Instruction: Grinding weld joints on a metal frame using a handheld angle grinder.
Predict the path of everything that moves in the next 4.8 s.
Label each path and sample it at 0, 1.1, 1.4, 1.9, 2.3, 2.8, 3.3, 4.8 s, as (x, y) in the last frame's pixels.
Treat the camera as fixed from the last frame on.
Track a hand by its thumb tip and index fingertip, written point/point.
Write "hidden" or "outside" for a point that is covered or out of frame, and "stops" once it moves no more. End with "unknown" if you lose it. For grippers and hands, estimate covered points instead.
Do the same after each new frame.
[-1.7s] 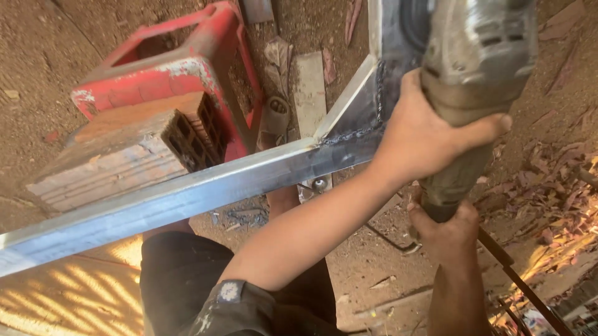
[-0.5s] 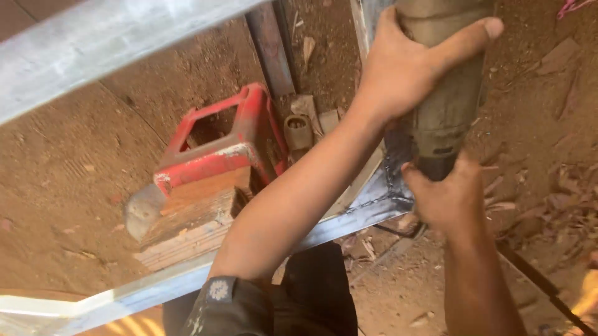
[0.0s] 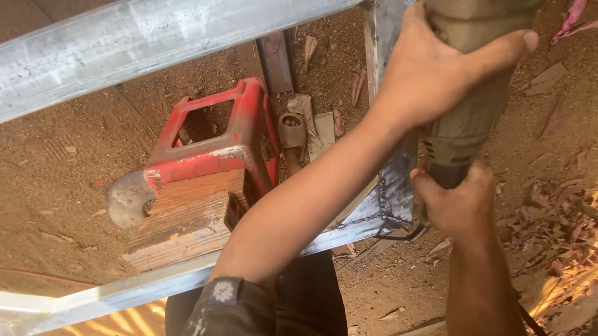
gray-green angle grinder: (475, 49) (478, 57) (461, 70) (457, 90) (457, 117) (460, 76) (466, 70) (305, 92)
left hand: (519, 54)/(474, 21) (518, 63)/(454, 18) (507, 79)/(451, 31) (493, 110)/(446, 63) (485, 145)/(439, 88) (496, 84)/(457, 36) (496, 54)/(463, 55) (373, 90)/(323, 59)
right hand: (419, 174)/(431, 167) (430, 176)/(445, 175) (428, 181)/(443, 174) (423, 191)/(434, 188) (424, 205)/(432, 200) (424, 178)/(438, 177) (413, 171)/(425, 169) (311, 212)/(318, 188)

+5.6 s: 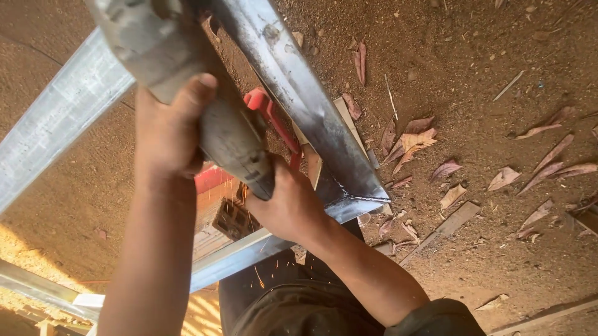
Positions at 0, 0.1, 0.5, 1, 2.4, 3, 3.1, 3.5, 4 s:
gray-green angle grinder: (189, 79) (184, 79) (183, 88) (191, 92) (187, 100) (198, 110) (180, 96) stops
left hand: (227, 72)/(195, 52) (218, 75)/(187, 54) (219, 84)/(192, 63) (223, 84)/(195, 57) (212, 101)/(189, 68) (211, 99)/(186, 63) (211, 100)/(186, 63) (212, 100)/(187, 63) (223, 98)/(199, 65)
right hand: (254, 197)/(263, 170) (251, 199)/(259, 171) (251, 203)/(257, 175) (249, 201)/(255, 176) (243, 203)/(249, 176) (245, 206)/(252, 180) (241, 203)/(248, 174) (243, 202)/(247, 175) (244, 200)/(252, 175)

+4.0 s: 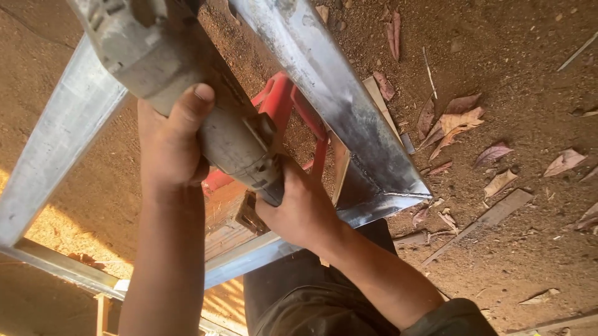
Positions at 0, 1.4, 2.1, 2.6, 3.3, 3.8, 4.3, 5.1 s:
gray-green angle grinder: (194, 86) outside (366, 31) (371, 6) (351, 13) (307, 42) (253, 90) (197, 146)
left hand: (237, 83)/(210, 45) outside (277, 57)/outside (296, 39)/outside (285, 9)/outside (264, 36)/(283, 37) (189, 78)/(204, 59) (113, 198)/(166, 127)
right hand: (267, 195)/(276, 167) (381, 131)/(392, 120) (394, 158)/(404, 151) (397, 146)/(405, 137) (384, 139)/(394, 131) (354, 147)/(362, 138) (326, 175)/(338, 161) (261, 218)/(269, 209)

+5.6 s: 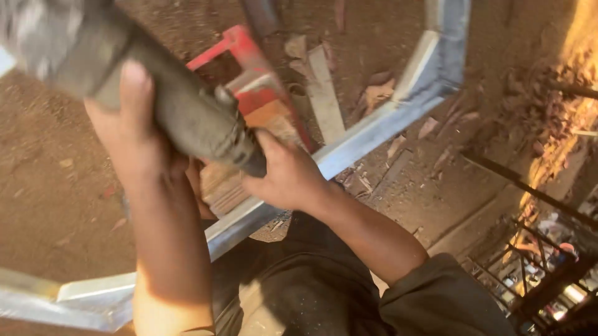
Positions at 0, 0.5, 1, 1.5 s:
gray-green angle grinder: (140, 79) (461, 94) (395, 168) (391, 168)
left hand: (141, 54)/(95, 39) (516, 102)/(447, 67) (443, 178)/(400, 156) (435, 183)/(390, 158)
right hand: (244, 172)/(253, 144) (420, 179)/(431, 161) (396, 220)/(405, 212) (388, 218)/(397, 211)

